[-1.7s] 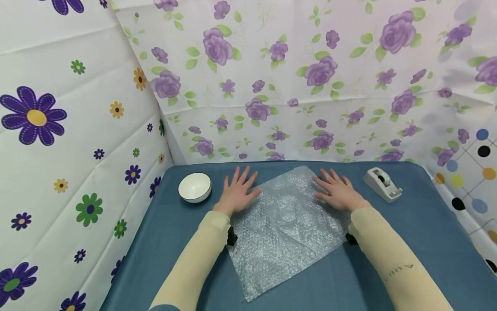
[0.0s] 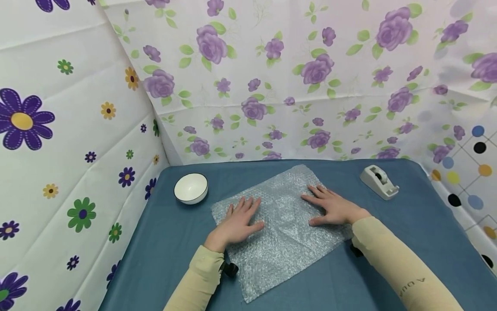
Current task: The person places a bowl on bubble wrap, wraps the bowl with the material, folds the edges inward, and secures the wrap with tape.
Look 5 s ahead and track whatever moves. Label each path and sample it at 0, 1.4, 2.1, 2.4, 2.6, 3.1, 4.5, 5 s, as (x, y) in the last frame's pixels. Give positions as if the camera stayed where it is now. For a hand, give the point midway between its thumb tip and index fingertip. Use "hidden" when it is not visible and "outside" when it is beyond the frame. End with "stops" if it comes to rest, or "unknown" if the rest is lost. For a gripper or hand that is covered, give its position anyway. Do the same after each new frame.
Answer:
left hand: (259, 209) (260, 214) (257, 216) (258, 214) (258, 213) (259, 216) (253, 222) (253, 222)
right hand: (302, 207) (302, 207) (303, 207) (304, 207) (304, 207) (304, 209) (316, 215) (314, 215)

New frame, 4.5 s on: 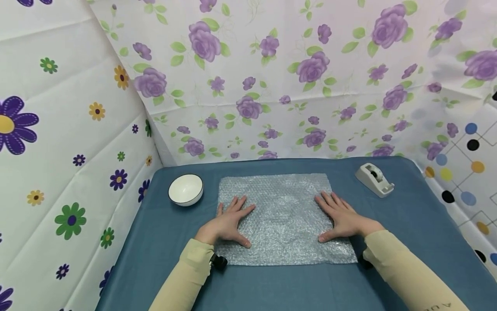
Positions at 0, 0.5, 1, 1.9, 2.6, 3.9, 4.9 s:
left hand: (250, 222) (250, 222) (245, 216) (193, 192) (160, 190) (177, 196) (176, 197)

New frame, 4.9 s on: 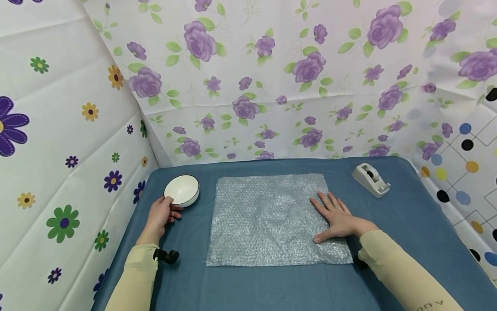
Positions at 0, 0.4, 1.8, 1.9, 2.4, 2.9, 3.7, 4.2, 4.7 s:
white bowl with dark rim: (182, 191) (180, 190) (210, 187) (214, 188) (233, 189) (250, 192) (272, 200) (276, 202) (276, 202)
left hand: (172, 198) (171, 197) (199, 191) (202, 191) (221, 193) (236, 193) (256, 199) stops

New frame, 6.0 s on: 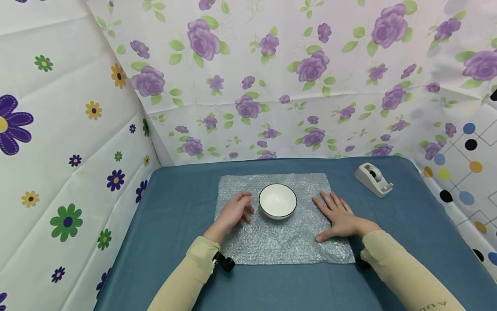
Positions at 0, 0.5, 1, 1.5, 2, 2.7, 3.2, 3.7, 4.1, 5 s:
left hand: (248, 194) (248, 199) (249, 211) unknown

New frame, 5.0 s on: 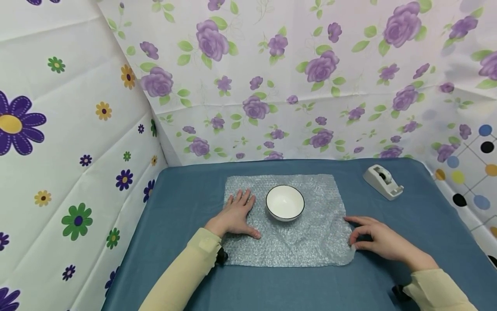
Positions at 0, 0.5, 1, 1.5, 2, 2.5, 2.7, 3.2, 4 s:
clear bubble wrap sheet: (287, 226) (286, 227) (284, 226) (284, 226) (280, 227) (278, 226) stops
right hand: (346, 243) (331, 227) (325, 212) (319, 202) (299, 197) (297, 192) (293, 190) (290, 195) (287, 203)

